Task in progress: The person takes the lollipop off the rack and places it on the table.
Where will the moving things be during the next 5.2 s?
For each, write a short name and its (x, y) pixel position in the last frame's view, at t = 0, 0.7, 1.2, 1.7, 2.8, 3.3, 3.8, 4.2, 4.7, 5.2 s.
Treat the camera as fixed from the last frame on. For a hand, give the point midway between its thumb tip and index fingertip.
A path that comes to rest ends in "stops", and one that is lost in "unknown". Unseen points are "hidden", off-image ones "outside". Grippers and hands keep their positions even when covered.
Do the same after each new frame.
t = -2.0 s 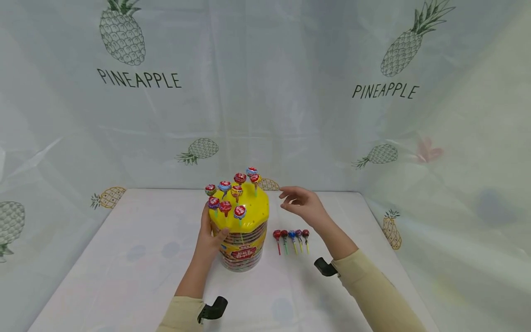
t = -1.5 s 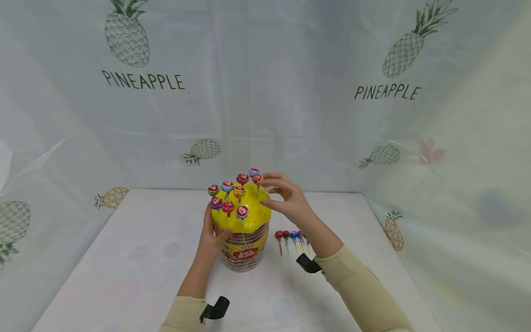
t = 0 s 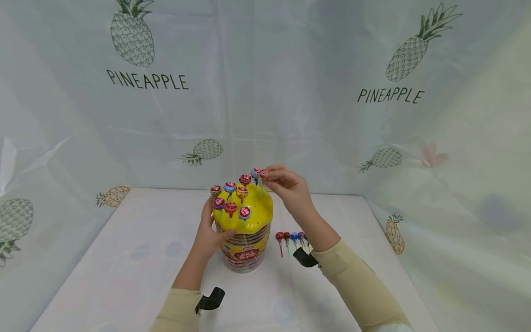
orange lollipop: (264, 175) (298, 192) (313, 220) (317, 230) (316, 236) stops
right hand: (266, 181) (300, 198) (314, 221) (318, 234) (316, 241) (315, 241) (316, 238) (310, 213) (278, 194) (258, 190)

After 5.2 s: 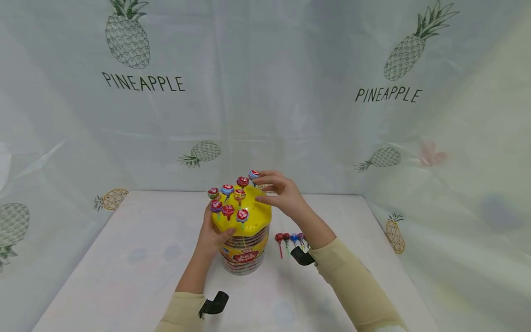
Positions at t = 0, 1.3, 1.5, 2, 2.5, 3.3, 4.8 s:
blue lollipop: (254, 175) (294, 193) (301, 202) (315, 224) (323, 234) stops
right hand: (255, 191) (294, 199) (302, 209) (315, 230) (324, 238) (323, 243) (313, 215)

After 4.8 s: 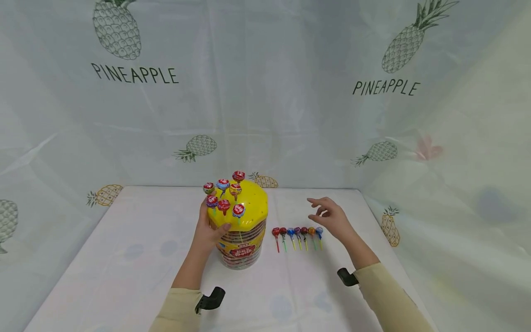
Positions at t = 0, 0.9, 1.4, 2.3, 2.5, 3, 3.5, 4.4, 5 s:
blue lollipop: (239, 211) (239, 211) (238, 209) (271, 218) (277, 228) (286, 239) (283, 252) (281, 257) (280, 256)
right hand: (310, 210) (257, 222) (240, 227) (269, 229) (275, 236) (286, 245) (281, 258) (277, 263) (276, 261)

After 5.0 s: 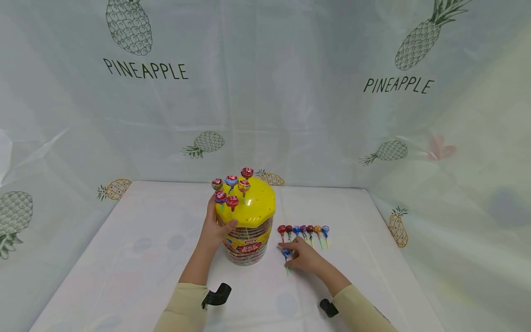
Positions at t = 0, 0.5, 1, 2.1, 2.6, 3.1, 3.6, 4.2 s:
orange lollipop: (244, 185) (244, 185) (244, 185) (244, 185) (243, 186) (245, 184) (271, 192) (291, 227)
right hand: (283, 259) (287, 258) (286, 261) (259, 210) (243, 209) (244, 202) (269, 208) (291, 236)

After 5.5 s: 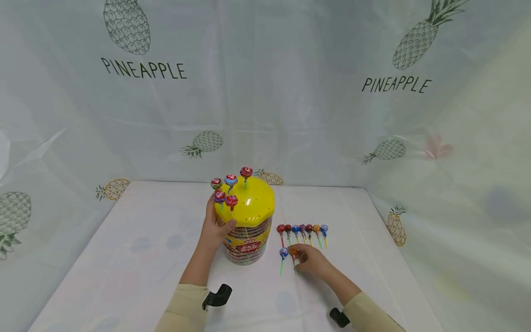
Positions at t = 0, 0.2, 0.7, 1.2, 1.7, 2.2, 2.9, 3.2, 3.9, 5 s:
dark red lollipop: (246, 172) (246, 172) (246, 172) (246, 172) (246, 172) (246, 172) (245, 171) (255, 167) (289, 188) (302, 246)
right hand: (292, 263) (293, 264) (293, 263) (297, 252) (284, 210) (254, 191) (243, 185) (253, 182) (289, 199) (300, 256)

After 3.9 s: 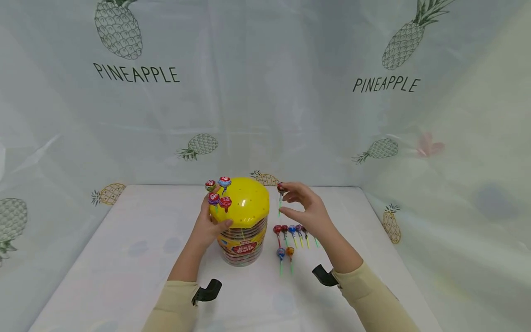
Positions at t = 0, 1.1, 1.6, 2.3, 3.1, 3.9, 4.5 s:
dark red lollipop: (282, 188) (297, 246) (298, 249) stops
right hand: (282, 199) (296, 255) (299, 261) (296, 260) (293, 226) (255, 196) (230, 192)

